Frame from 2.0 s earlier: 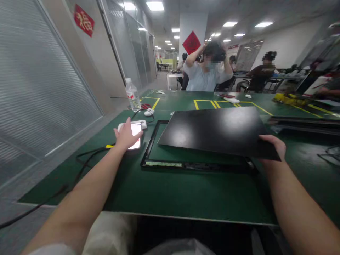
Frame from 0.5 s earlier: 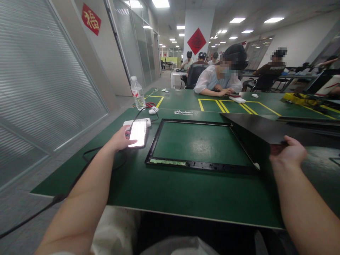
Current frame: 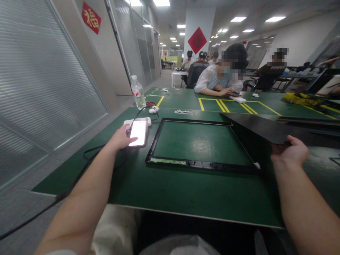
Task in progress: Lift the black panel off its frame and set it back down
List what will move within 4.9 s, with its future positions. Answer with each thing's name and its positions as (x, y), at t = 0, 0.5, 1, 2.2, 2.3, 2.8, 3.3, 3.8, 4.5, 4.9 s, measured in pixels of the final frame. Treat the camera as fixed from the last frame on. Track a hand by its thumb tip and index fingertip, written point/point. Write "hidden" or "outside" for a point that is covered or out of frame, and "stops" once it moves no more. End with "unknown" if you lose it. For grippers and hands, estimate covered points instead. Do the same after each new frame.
flat black panel: (265, 127) (264, 128) (263, 129) hidden hidden (232, 123) (215, 133) (208, 119) (205, 126) (204, 129)
left hand: (138, 139)/(130, 125) (162, 143)/(163, 133) (170, 169)/(177, 154) (173, 153)/(176, 147) (171, 149)/(173, 141) (162, 133)/(161, 129) (162, 142)/(165, 132) (159, 136)/(158, 121) (165, 142)/(160, 130) (165, 143)/(160, 131)

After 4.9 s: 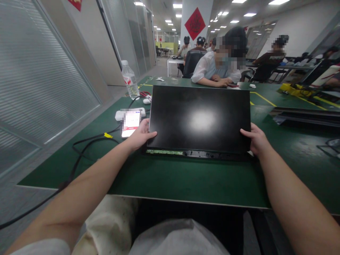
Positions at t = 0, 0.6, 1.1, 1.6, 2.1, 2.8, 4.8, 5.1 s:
flat black panel: (200, 119) (200, 120) (199, 121) (199, 122) (198, 124) (197, 125) (195, 128) (194, 131)
left hand: (160, 134)/(155, 121) (160, 135)/(155, 123) (160, 135)/(156, 123) (159, 135)/(156, 124) (160, 136)/(158, 124) (159, 136)/(158, 122) (159, 137)/(157, 126) (159, 137)/(157, 129)
right hand: (238, 132)/(241, 124) (239, 132)/(241, 125) (237, 132)/(239, 125) (236, 131)/(239, 127) (236, 132)/(237, 127) (234, 132)/(236, 127) (232, 135)/(234, 132) (231, 135)/(234, 133)

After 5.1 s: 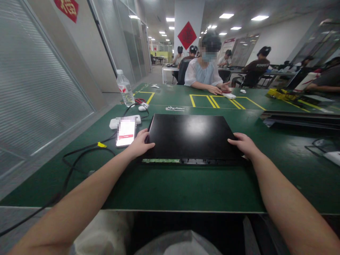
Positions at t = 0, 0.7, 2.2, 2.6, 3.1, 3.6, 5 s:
left hand: (155, 144)/(153, 135) (154, 145)/(153, 136) (147, 141)/(153, 132) (146, 142)/(151, 130) (148, 137)/(148, 128) (147, 134)/(145, 127) (155, 136)/(156, 129)
right hand: (226, 139)/(228, 136) (225, 140)/(227, 137) (232, 141)/(229, 138) stops

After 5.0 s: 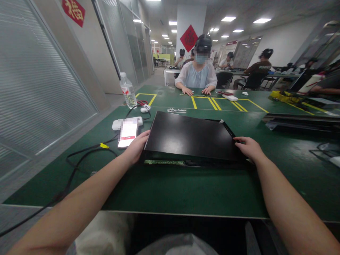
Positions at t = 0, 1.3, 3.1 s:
right hand: (235, 143)/(232, 140) (235, 144)/(232, 140) (242, 135)/(241, 132)

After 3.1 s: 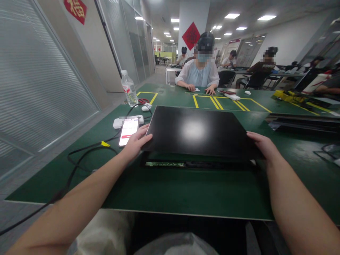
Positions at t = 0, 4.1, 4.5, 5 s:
flat black panel: (197, 131) (255, 127) (248, 120) (214, 126)
left hand: (154, 135)/(157, 130) (161, 148)/(163, 138) (159, 144)/(161, 133) (147, 128)/(146, 121)
right hand: (244, 135)/(243, 132) (262, 137)/(268, 135) (267, 133)/(272, 129) (266, 131)/(261, 120)

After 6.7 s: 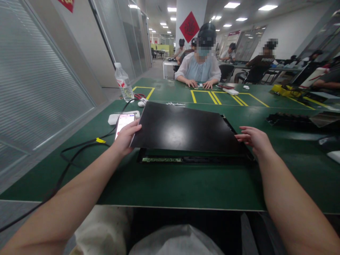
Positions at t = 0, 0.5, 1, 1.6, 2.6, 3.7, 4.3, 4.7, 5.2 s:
flat black panel: (185, 129) (188, 130) (188, 132) (188, 132) (190, 132) stops
left hand: (144, 127)/(148, 120) (150, 132)/(154, 122) (150, 133)/(154, 124) (151, 132)/(155, 126) (150, 136)/(152, 125) (153, 138)/(154, 125) stops

